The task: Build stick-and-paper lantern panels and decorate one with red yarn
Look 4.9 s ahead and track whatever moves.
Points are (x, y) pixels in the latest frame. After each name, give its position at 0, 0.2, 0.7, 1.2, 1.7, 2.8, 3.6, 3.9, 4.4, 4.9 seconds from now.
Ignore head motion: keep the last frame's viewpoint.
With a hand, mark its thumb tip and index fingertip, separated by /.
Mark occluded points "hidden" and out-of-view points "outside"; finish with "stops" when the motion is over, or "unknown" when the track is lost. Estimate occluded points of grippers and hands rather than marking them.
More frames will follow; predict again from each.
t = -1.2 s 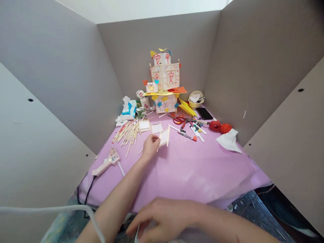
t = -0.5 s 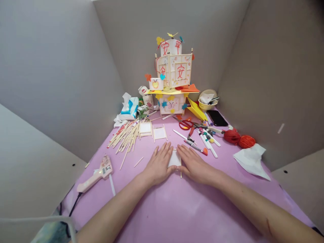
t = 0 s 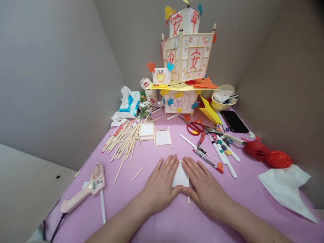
stick-and-paper lantern panel: (181, 176) (179, 173) (179, 173) (181, 168) (181, 170) stops
left hand: (183, 187)/(181, 161) (177, 179)/(173, 157) (171, 175)/(174, 161) (171, 173)/(174, 165) (170, 173)/(175, 167) (150, 153)/(150, 146) (159, 166)/(159, 155) (80, 201)/(84, 190) (66, 215)/(72, 198) (179, 182)/(180, 166)
right hand: (183, 189)/(181, 164) (187, 185)/(186, 161) (192, 178)/(188, 168) (193, 178)/(189, 163) (194, 177)/(189, 164) (195, 174)/(192, 173) (195, 177)/(192, 174) (193, 179)/(191, 176) (194, 179)/(191, 177) (195, 177)/(191, 174)

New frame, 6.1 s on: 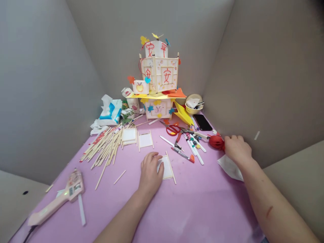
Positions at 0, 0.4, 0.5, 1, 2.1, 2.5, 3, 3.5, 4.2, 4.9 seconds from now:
orange-red yarn ball: (226, 144) (226, 128) (198, 140) (163, 168) (190, 197) (185, 193) (180, 189) (175, 185) (188, 169) (193, 187)
loose end of red yarn: hidden hidden hidden hidden (194, 160) (180, 171) hidden hidden hidden (177, 188)
left hand: (160, 164)/(163, 159) (161, 163)/(162, 155) (164, 164)/(163, 155) (171, 172)/(161, 158) (196, 210)/(188, 185) (189, 209)/(184, 183) unknown
right hand: (230, 143)/(226, 143) (219, 134)/(225, 122) (198, 144)/(200, 133) (173, 172)/(171, 159) (192, 150)/(192, 147) (181, 164)/(178, 167) unknown

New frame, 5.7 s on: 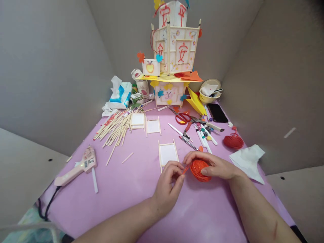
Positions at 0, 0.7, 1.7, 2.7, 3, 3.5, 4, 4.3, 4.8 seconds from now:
orange-red yarn ball: (201, 169) (228, 136) hidden (193, 131) stops
loose end of red yarn: (185, 171) (199, 179) (197, 173) (184, 167) (180, 165) (177, 158) (173, 148) (174, 148) (169, 145)
left hand: (183, 175)/(183, 177) (191, 193)/(195, 191) (194, 207)/(202, 197) (179, 171)/(187, 167) (174, 165)/(179, 154) (169, 159)/(174, 153) (158, 150)/(163, 149) stops
right hand: (201, 173)/(189, 166) (234, 129)/(226, 129) unknown

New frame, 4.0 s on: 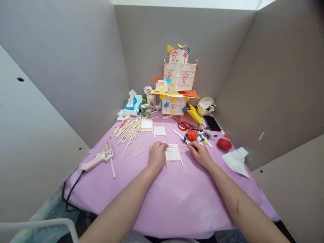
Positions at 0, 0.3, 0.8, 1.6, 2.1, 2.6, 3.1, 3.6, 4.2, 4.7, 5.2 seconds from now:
loose end of red yarn: (177, 146) (177, 147) (173, 143) (174, 147) (173, 147) (172, 148) (172, 146) (177, 149) (175, 151) (169, 162) (169, 163)
left hand: (165, 147)/(168, 147) (165, 148)/(168, 146) (164, 148)/(167, 145) (170, 153)/(172, 152) (167, 152)/(169, 146) (167, 150)/(169, 146) (166, 147)/(169, 141) (176, 153)/(178, 146) (169, 148)/(171, 146) (166, 150)/(173, 144) (169, 152)/(167, 149)
right hand: (189, 146)/(188, 148) (189, 145)/(188, 148) (183, 141)/(182, 144) (179, 149)/(180, 153) (179, 150)/(180, 153) (179, 152)/(178, 154) (181, 151)/(178, 152) (180, 151)/(177, 152) (181, 156)/(180, 159) (177, 164)/(176, 168) (176, 165)/(176, 168)

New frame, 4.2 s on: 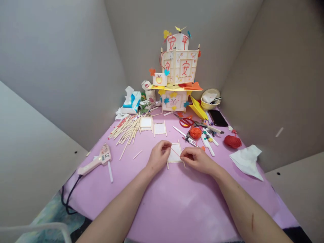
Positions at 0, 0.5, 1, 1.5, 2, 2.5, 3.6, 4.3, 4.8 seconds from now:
loose end of red yarn: (176, 153) (170, 164) (170, 165) (173, 158) (174, 157) (177, 154) (172, 147) (174, 148) (173, 152)
left hand: (169, 149)/(172, 146) (166, 151)/(173, 144) (170, 152)/(168, 150) (168, 153)/(169, 150) (169, 153)/(169, 146) (171, 154)/(174, 148) (181, 163)/(179, 154) (182, 164)/(180, 153) (165, 148)/(167, 146)
right hand: (183, 158)/(182, 161) (178, 167)/(177, 171) (178, 168)/(178, 171) (183, 153)/(183, 156) (183, 152)/(184, 155) (184, 151)/(185, 153) (179, 142)/(178, 145) (179, 136)/(179, 137) (174, 143)/(171, 145)

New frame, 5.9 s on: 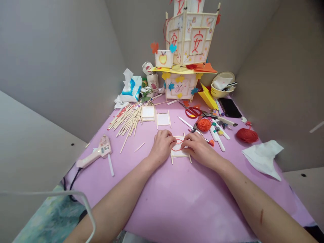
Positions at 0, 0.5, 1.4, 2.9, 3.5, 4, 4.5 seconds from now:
right hand: (184, 148)/(181, 149) (184, 147)/(186, 150) (185, 141)/(184, 143) (187, 138)/(183, 138) (185, 139)/(184, 140) stops

